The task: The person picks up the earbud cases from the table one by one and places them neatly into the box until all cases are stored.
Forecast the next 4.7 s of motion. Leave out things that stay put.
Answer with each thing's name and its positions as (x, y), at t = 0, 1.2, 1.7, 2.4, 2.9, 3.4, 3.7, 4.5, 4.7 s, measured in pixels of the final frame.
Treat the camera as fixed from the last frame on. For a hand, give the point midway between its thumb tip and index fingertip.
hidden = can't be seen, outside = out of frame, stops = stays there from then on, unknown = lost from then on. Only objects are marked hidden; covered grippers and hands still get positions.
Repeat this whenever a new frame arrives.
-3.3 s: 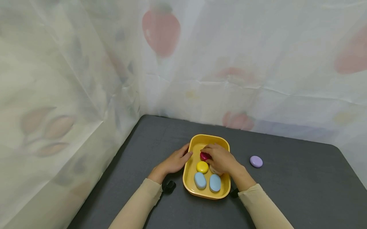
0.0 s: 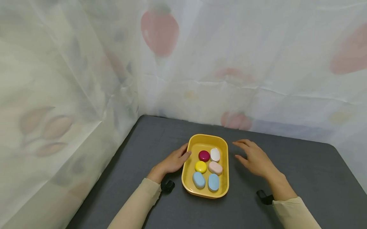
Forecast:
round lavender earbud case: hidden (253, 160) (253, 160) (254, 160) (252, 159) (249, 157) (247, 157) (238, 156) (235, 157)
right hand: (230, 151) (243, 158) (245, 160) (246, 161) (244, 160) (241, 157) (239, 156) (230, 156) (227, 157)

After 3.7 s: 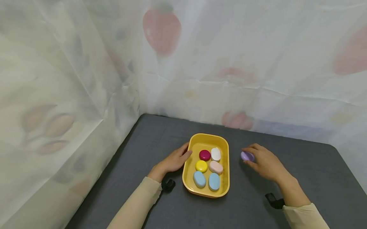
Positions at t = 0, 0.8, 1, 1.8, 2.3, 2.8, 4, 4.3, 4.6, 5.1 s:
round lavender earbud case: (248, 156) (239, 156) (236, 156) (225, 158) (218, 161) (212, 164) (206, 168) (206, 169) (207, 170) (208, 173)
right hand: (240, 156) (231, 156) (228, 157) (217, 160) (210, 163) (203, 166) (199, 170) (199, 172) (199, 174) (201, 176)

